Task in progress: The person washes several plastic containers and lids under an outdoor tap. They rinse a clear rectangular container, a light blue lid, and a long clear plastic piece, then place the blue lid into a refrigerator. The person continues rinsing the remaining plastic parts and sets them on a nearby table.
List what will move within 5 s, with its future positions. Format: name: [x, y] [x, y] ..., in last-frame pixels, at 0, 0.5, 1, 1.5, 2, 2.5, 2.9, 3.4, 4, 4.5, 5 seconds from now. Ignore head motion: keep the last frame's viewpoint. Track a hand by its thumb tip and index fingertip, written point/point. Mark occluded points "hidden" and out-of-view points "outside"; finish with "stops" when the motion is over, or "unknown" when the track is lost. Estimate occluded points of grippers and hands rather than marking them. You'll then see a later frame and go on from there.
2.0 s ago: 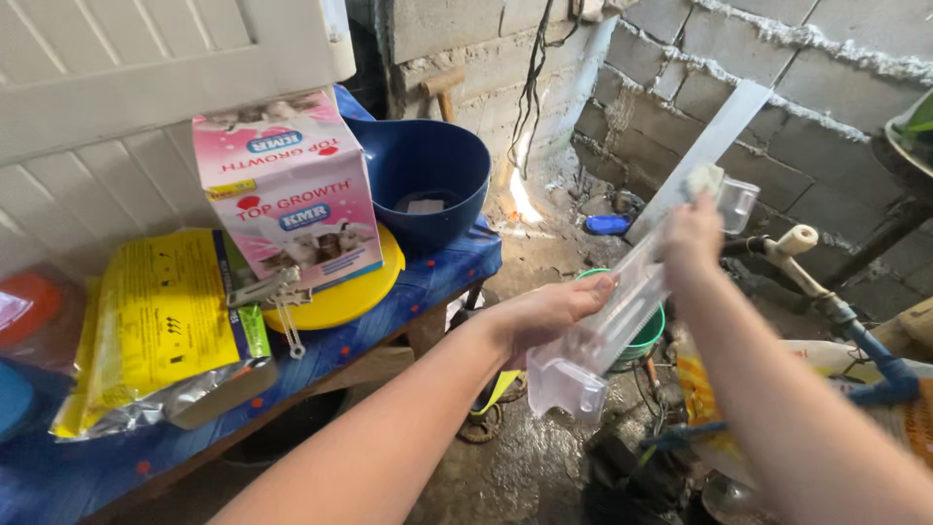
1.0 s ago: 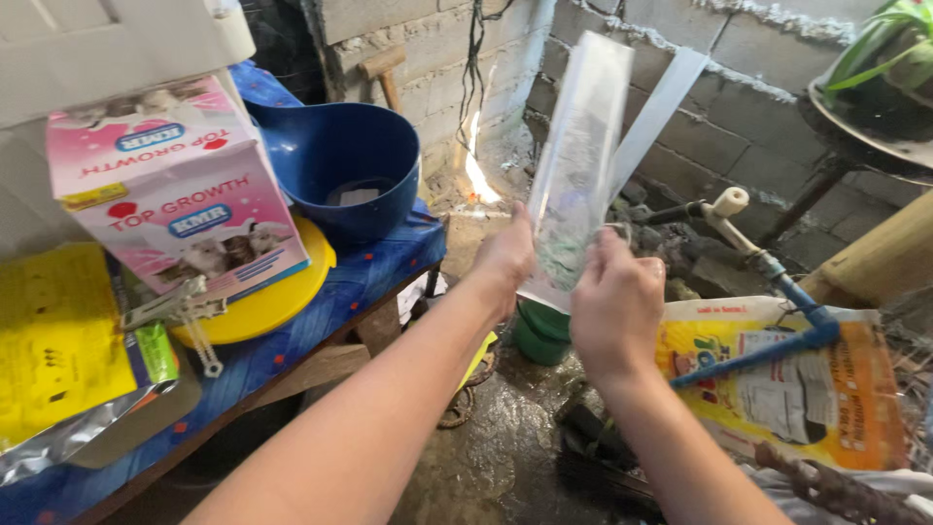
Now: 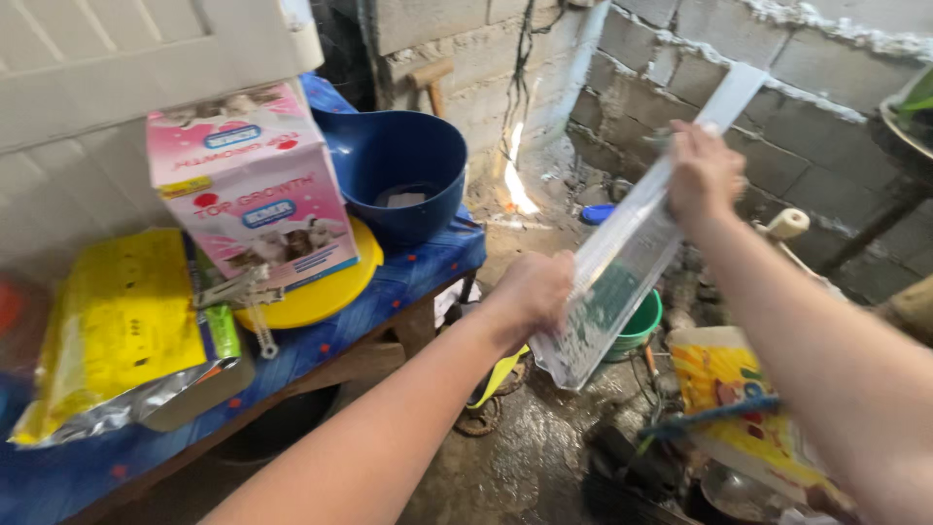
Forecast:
long clear plastic fridge shelf: [620, 270] [603, 243] [658, 252] [645, 270] [624, 285] [585, 192] [625, 271] [635, 245] [629, 220] [624, 226] [547, 276]
grey washcloth: [671, 141] [601, 211] [770, 153] [758, 125] [762, 163] [601, 226] [654, 264] [653, 296] [633, 263] [646, 268] [577, 164]
left hand: [568, 274]/[574, 291] [553, 247]/[539, 278] [567, 313]/[522, 351] [557, 305]/[518, 343] [548, 305]/[510, 361] [555, 200]/[596, 217] [628, 255]/[673, 264] [597, 241]/[602, 279] [585, 222]/[581, 262] [625, 215]/[645, 250] [554, 275]/[544, 279]
right hand: [683, 139]/[677, 131] [609, 221]/[617, 197] [800, 108]/[776, 121] [763, 107]/[751, 116] [796, 122]/[780, 131] [608, 271]/[615, 241] [659, 259]/[656, 242] [672, 251]/[648, 260] [669, 223]/[629, 225] [615, 263]/[613, 259] [610, 110]/[566, 132]

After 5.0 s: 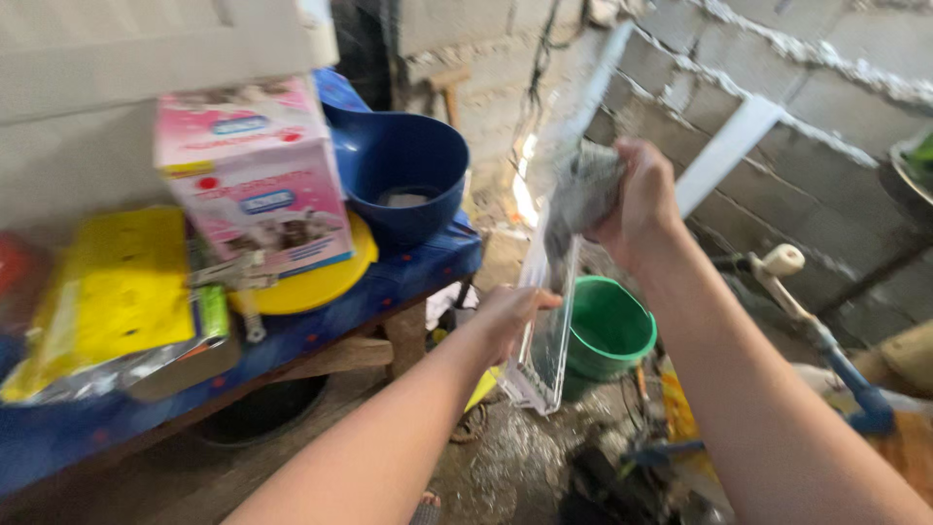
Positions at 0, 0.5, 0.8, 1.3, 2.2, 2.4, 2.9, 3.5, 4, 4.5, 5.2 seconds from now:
long clear plastic fridge shelf: [548, 299] [537, 334] [561, 318] [618, 338] [666, 294] [658, 300] [601, 273] [673, 264] [647, 291] [651, 287] [634, 259]
grey washcloth: [586, 193] [405, 173] [403, 178] hidden hidden hidden hidden hidden hidden hidden hidden
white plastic tap handle: [781, 261] [781, 261] [781, 261] [796, 276] stops
left hand: [555, 300]/[544, 302] [561, 319]/[558, 318] [590, 331]/[580, 330] [630, 318]/[626, 324] [679, 282]/[669, 285] [666, 288]/[661, 283] [642, 297]/[650, 295] [684, 307]/[675, 310] [657, 288]/[649, 259] [653, 306]/[651, 300] [636, 260]/[635, 254]
right hand: [622, 145]/[577, 162] [462, 119]/[441, 128] [698, 238]/[696, 233] [771, 270]/[794, 290] [768, 277]/[791, 262] [742, 312]/[774, 307] [685, 292]/[681, 288] [668, 306]/[658, 305] [669, 309]/[656, 311] [655, 324]/[652, 314] [671, 276]/[663, 274]

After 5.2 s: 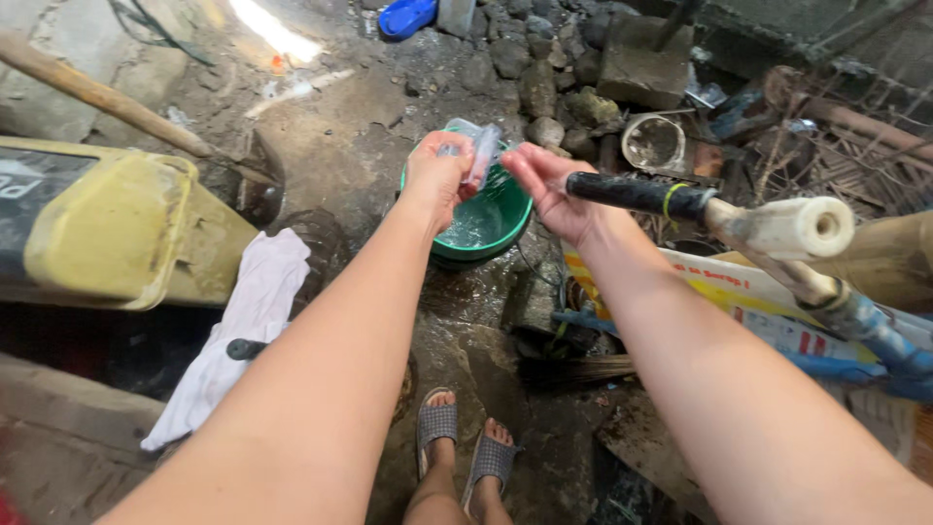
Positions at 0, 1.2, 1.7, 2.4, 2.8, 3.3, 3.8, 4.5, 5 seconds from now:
long clear plastic fridge shelf: [469, 153] [482, 117] [499, 156] [523, 177] [494, 184] [515, 182] [479, 230] [378, 455] outside
left hand: [473, 153]/[467, 143] [530, 218]/[534, 207] [476, 159]/[485, 177] [469, 195]/[474, 218] [467, 181]/[486, 187] [549, 174]/[553, 181] [482, 279]/[466, 243] outside/[304, 467] outside
right hand: [534, 149]/[521, 145] [538, 197]/[521, 200] [519, 165]/[501, 152] [556, 148]/[530, 157] [544, 175]/[542, 147] [561, 203]/[555, 189] [648, 256]/[640, 232] [654, 263]/[755, 198] outside

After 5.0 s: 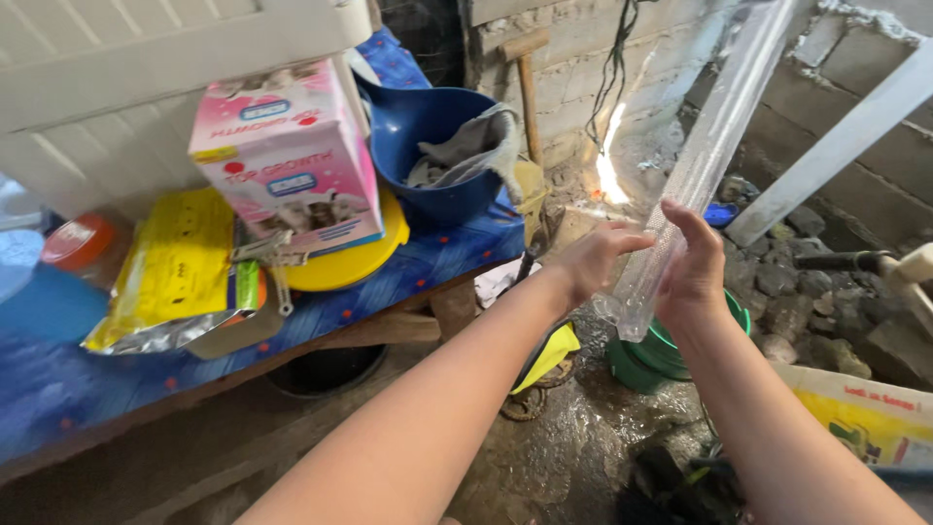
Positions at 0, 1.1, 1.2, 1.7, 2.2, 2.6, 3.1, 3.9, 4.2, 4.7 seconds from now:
long clear plastic fridge shelf: [700, 168] [548, 339] [490, 360] outside outside outside outside outside stops
round light blue lid: [15, 262] [15, 262] [15, 262] [15, 262] [15, 262] [15, 262] [15, 262] [15, 262] [24, 270] [38, 280]
left hand: [646, 262]/[654, 224] [445, 409]/[406, 378] [387, 444]/[349, 420] outside outside outside outside outside outside [48, 303]/[63, 308]
right hand: [674, 210]/[664, 202] [668, 300]/[611, 307] [605, 304]/[574, 326] [253, 449]/[260, 463] outside outside outside outside outside outside

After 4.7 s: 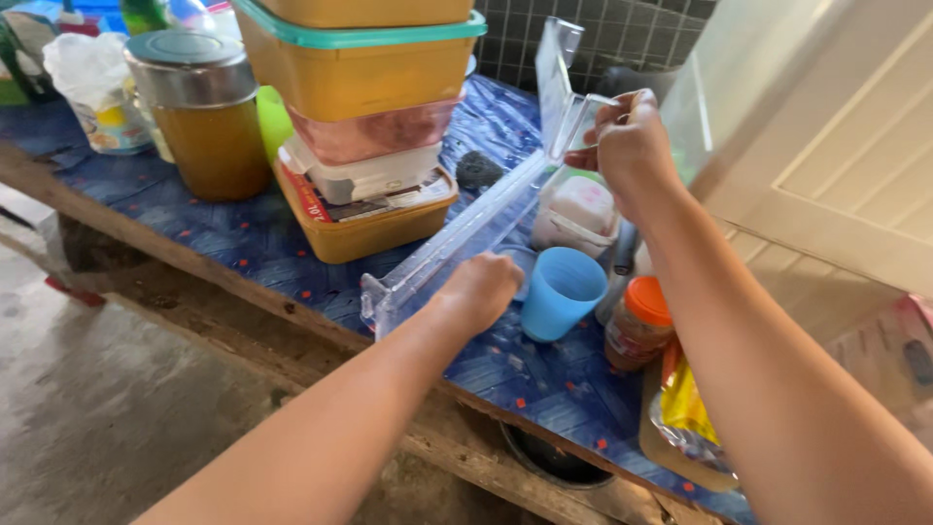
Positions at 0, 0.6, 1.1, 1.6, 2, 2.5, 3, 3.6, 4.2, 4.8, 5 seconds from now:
long clear plastic fridge shelf: [561, 90] [584, 87] [593, 98] [618, 171] [756, 327] outside outside outside outside outside outside
round light blue lid: [515, 270] [509, 177] [575, 263] [608, 294] [655, 339] [655, 339] [655, 339] hidden hidden hidden hidden
left hand: [500, 284]/[499, 290] [473, 201]/[472, 199] [528, 243]/[522, 257] [644, 162]/[627, 175] [745, 376]/[650, 291] outside outside outside outside outside outside
right hand: [614, 112]/[608, 106] [644, 139]/[643, 124] [656, 147]/[655, 148] [701, 285]/[705, 262] outside outside outside outside outside outside outside

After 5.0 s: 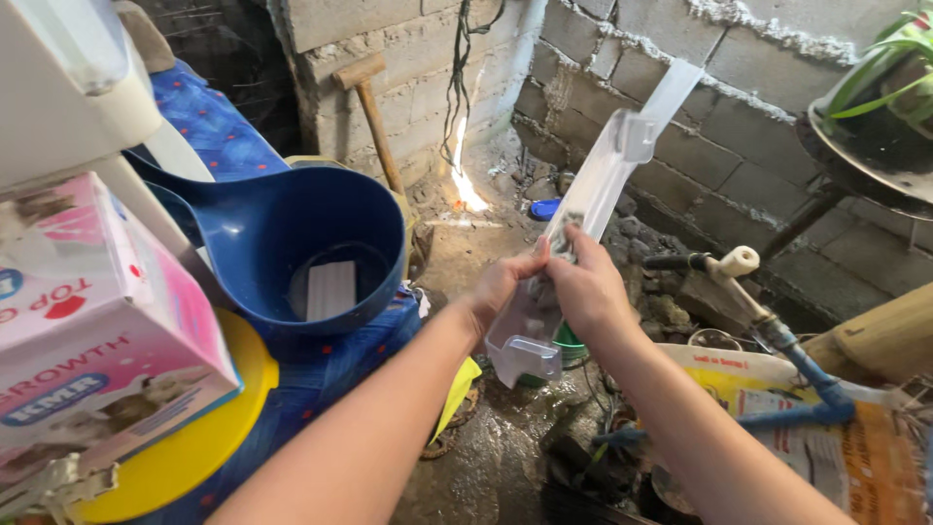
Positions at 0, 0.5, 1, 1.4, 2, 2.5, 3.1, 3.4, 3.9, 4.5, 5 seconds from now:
long clear plastic fridge shelf: [569, 245] [602, 278] [563, 210] [611, 252] [587, 252] [619, 235] [586, 260] [524, 207] [556, 303] [546, 264] [574, 288]
grey washcloth: [561, 245] [658, 218] [572, 257] [612, 195] [616, 166] [719, 114] [620, 199] [570, 235] [558, 258] [312, 263] [312, 263]
left hand: [556, 241]/[588, 254] [599, 294]/[562, 271] [525, 212]/[543, 235] [567, 256]/[579, 265] [558, 248]/[568, 264] [587, 281]/[542, 311] [563, 244]/[552, 285] [527, 219]/[549, 231] [540, 273]/[550, 290] [569, 259]/[565, 285] [621, 276]/[606, 288]
right hand: [561, 247]/[572, 224] [671, 178]/[672, 182] [565, 275]/[570, 263] [599, 183]/[609, 189] [606, 171]/[606, 166] [717, 67]/[705, 58] [611, 190]/[615, 189] [559, 266]/[564, 237] [549, 196]/[543, 226] [395, 172]/[387, 152] [718, 255]/[756, 274]

